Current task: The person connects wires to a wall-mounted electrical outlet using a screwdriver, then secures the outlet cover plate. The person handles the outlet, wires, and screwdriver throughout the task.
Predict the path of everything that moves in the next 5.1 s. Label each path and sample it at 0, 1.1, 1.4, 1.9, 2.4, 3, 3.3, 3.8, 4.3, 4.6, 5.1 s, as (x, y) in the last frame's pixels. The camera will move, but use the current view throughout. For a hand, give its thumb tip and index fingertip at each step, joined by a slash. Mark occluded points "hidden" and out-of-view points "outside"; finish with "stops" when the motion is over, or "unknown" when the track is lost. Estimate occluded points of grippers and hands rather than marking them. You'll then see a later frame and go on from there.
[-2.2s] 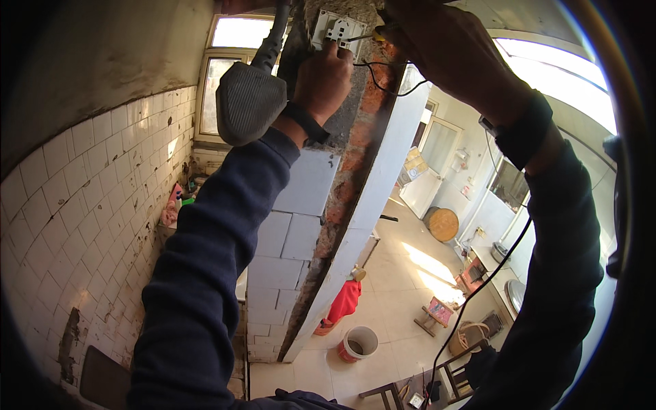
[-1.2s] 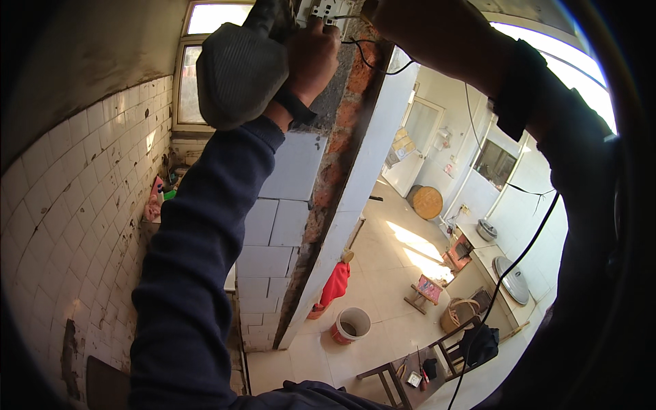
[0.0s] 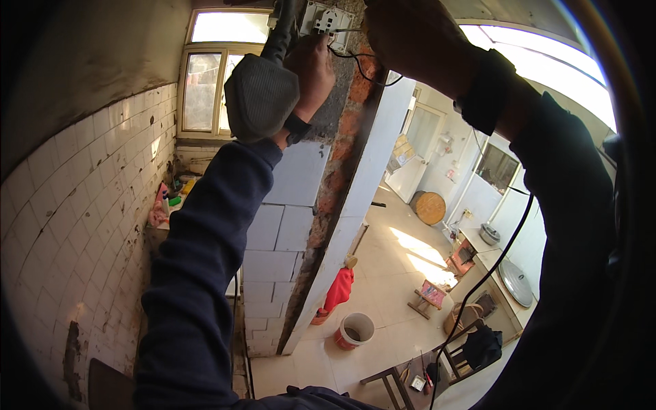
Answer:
yellow and black screwdriver: (362, 30) (364, 30) (362, 29) (368, 29) (383, 29) (376, 32) (369, 28) (420, 132) (386, 235) (368, 252) (365, 256)
left hand: (327, 48)/(329, 35) (304, 159)/(253, 116) (302, 153)/(253, 119) (295, 143)/(257, 120) (285, 142)/(257, 123) (278, 137)/(258, 122) (268, 140)/(256, 120) (245, 156)/(238, 134) (291, 122)/(286, 113) (316, 60)/(312, 52) (315, 51)/(309, 50)
right hand: (388, 37)/(391, 44) (394, 38)/(398, 39) (402, 40)/(412, 48) (401, 41)/(414, 50) (411, 48)/(428, 53) (395, 30)/(396, 21) (390, 27)/(394, 29) (425, 144)/(428, 134) (387, 244)/(392, 233) (369, 260)/(373, 250) (368, 263)/(369, 256)

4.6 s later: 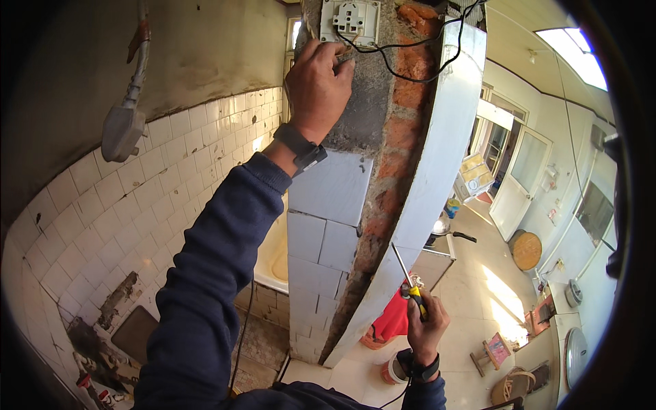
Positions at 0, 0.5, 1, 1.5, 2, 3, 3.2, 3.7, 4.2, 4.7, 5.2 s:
yellow and black screwdriver: (414, 292) (413, 295) (411, 299) (420, 288) (429, 190) (376, 14) (374, 18) (366, 13) outside (309, 1) hidden
left hand: (351, 61)/(343, 52) (352, 51)/(345, 51) (351, 49)/(345, 50) (348, 54)/(341, 53) (390, 198)/(389, 219) (380, 20)/(401, 20) (379, 19)/(403, 19) (370, 12)/(390, 16) (341, 0)/(359, 9) (323, 5)/outside (325, 2)/outside
right hand: (412, 301)/(420, 291) (413, 304)/(417, 297) (410, 307)/(415, 302) (419, 300)/(425, 289) (438, 222)/(453, 201) (376, 5)/(418, 9) (372, 6)/(413, 9) (371, 2)/(405, 5) outside outside outside

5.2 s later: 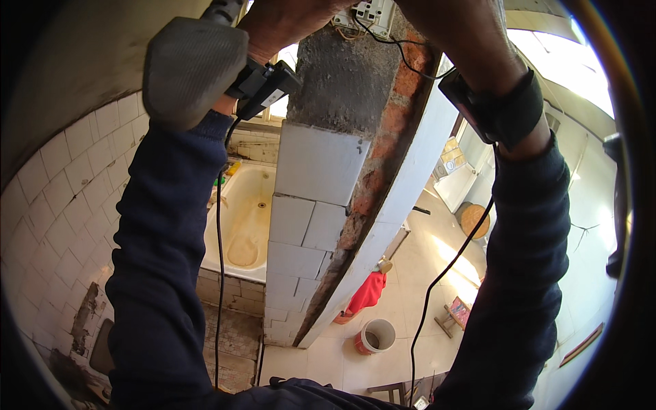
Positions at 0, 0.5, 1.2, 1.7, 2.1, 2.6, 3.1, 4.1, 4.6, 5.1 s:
left hand: outside outside outside (343, 33)/(333, 13) (360, 41)/(347, 31) (355, 29)/(344, 35) (354, 27)/(344, 28) (346, 23)/(340, 25) (344, 19)/(339, 18) (339, 15)/(337, 14)

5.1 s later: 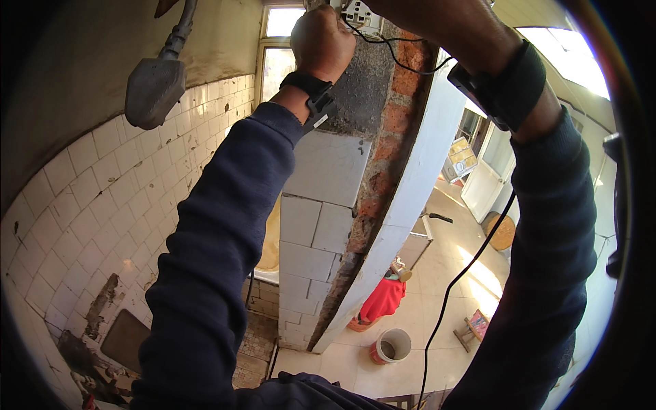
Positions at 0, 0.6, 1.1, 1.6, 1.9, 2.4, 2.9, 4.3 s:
left hand: (335, 20)/(333, 19) (340, 20)/(339, 22) (344, 26)/(341, 25) stops

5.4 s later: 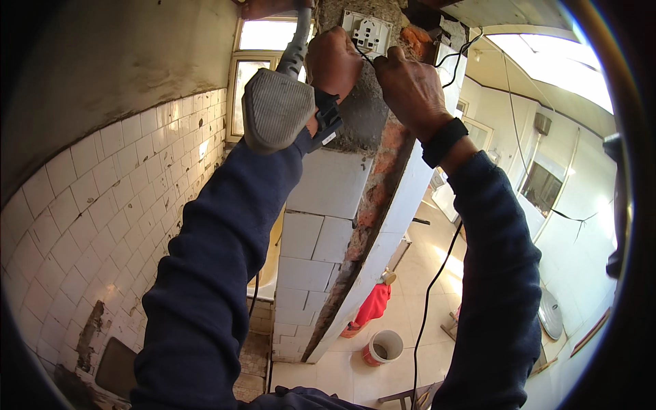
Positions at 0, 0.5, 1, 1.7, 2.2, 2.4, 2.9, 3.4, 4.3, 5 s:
yellow and black screwdriver: hidden hidden hidden hidden (434, 95) (436, 27) (411, 113) (404, 121) (394, 19) (378, 25)
pair of black electrical wires: (443, 68) (440, 66) (436, 64) (432, 62) (400, 86) stops
right hand: (391, 74)/(387, 69) (381, 73)/(381, 71) (374, 76)/(375, 73) (374, 81)/(373, 77) (395, 39)/(393, 17) outside (405, 102)/(431, 89) (391, 137)/(417, 106) (410, 4)/outside (384, 17)/outside

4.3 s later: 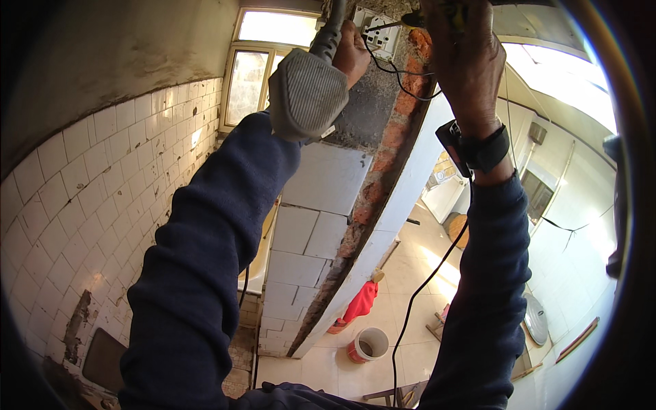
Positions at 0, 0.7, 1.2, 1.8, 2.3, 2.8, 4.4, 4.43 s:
yellow and black screwdriver: (412, 19) (395, 23) (395, 15) (391, 17) (393, 15) (399, 16) hidden hidden
pair of black electrical wires: (414, 84) (414, 84) (414, 84) (414, 84) (414, 84) (414, 84) (444, 78) (445, 85)
right hand: (430, 6)/outside (402, 16)/outside (408, 0)/outside outside outside (413, 12)/outside (393, 89)/(396, 91) (400, 98)/(402, 99)

